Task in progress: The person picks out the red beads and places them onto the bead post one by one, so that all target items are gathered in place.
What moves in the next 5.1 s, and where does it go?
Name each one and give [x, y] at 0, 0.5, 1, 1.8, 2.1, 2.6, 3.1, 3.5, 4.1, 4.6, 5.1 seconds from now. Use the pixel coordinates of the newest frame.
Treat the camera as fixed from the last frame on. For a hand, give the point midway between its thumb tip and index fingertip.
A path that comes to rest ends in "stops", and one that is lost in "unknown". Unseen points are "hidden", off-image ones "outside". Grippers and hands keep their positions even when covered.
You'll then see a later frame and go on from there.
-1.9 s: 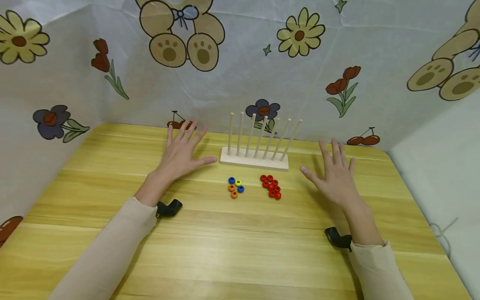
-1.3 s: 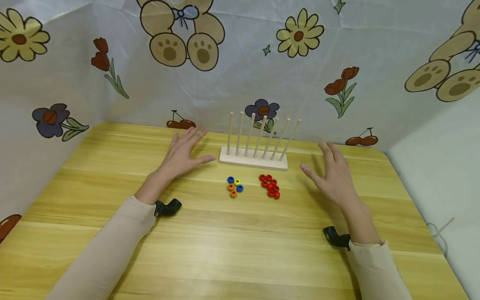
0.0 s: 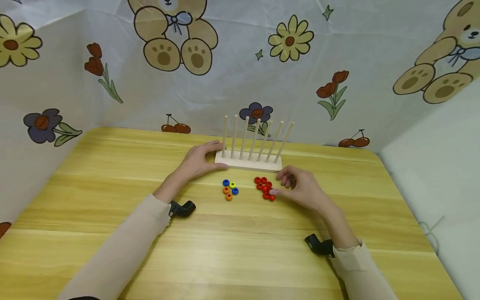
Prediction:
red bead: [271, 197] [273, 201] [276, 194] [285, 174] [295, 163] [303, 133] [294, 121] [291, 124] [275, 161] stops
right hand: [278, 186] [276, 190] [279, 196] [287, 177] [295, 165] [306, 132] [296, 119] [293, 122] [289, 137] [294, 154] [280, 172]

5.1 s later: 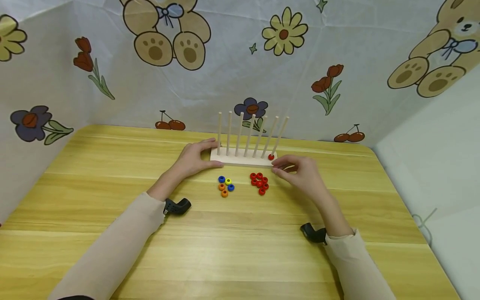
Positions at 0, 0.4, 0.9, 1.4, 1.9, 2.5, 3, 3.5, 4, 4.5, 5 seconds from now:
red bead: [265, 179] [265, 178] [269, 174] [273, 169] [284, 151] [291, 120] [288, 114] [285, 119] [272, 153] stops
right hand: [276, 168] [268, 177] [269, 174] [273, 170] [286, 151] [295, 118] [290, 110] [288, 115] [292, 127] [282, 155] [267, 173]

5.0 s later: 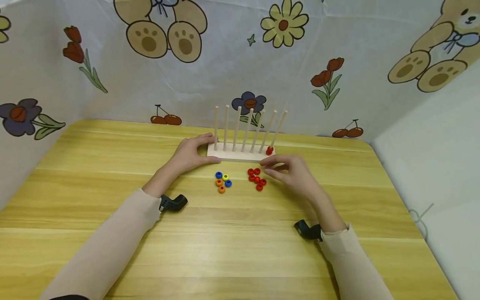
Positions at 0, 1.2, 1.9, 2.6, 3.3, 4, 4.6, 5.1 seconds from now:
red bead: [257, 172] [270, 160] [299, 111] [286, 111] [272, 145] stops
right hand: [265, 169] [271, 161] [302, 110] [291, 109] [284, 126] [257, 161] [252, 173] [254, 169]

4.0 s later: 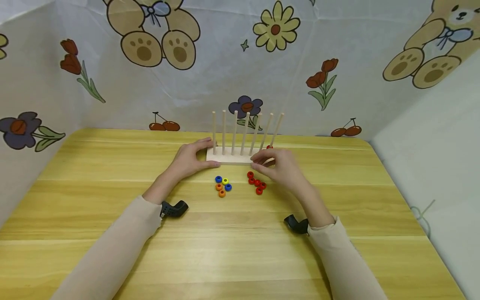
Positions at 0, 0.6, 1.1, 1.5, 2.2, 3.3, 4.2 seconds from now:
red bead: [251, 175] [250, 175] [251, 169] [258, 157] [284, 127] [281, 109] [271, 144]
right hand: [255, 164] [251, 176] [253, 171] [259, 159] [288, 127] [285, 108] [283, 116]

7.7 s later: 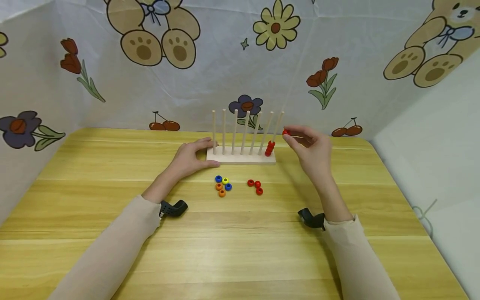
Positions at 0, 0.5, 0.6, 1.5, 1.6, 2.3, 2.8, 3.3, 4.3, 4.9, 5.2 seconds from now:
red bead: [286, 133] [286, 112] [285, 109] [272, 139] stops
red bead: [251, 182] [251, 182] [251, 182] [251, 182] [251, 182] [251, 182] [251, 182] [250, 183] [271, 149] [291, 113] [285, 107]
right hand: [288, 132] [290, 112] [290, 108] [279, 120] [277, 122] [274, 147] [251, 177] [250, 185] [273, 148] [294, 112] [288, 105]

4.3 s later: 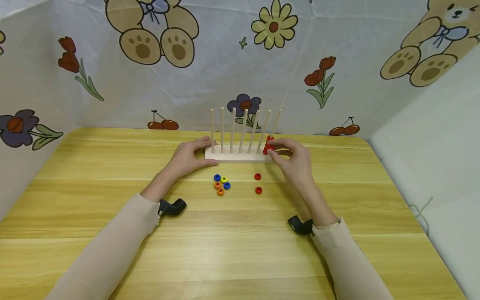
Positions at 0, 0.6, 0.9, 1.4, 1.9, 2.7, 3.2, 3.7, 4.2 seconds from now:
red bead: [269, 148] [289, 112] [283, 105] [280, 109] [272, 134] stops
right hand: [272, 147] [292, 111] [287, 103] [283, 107] [277, 118] [277, 154] [257, 182] stops

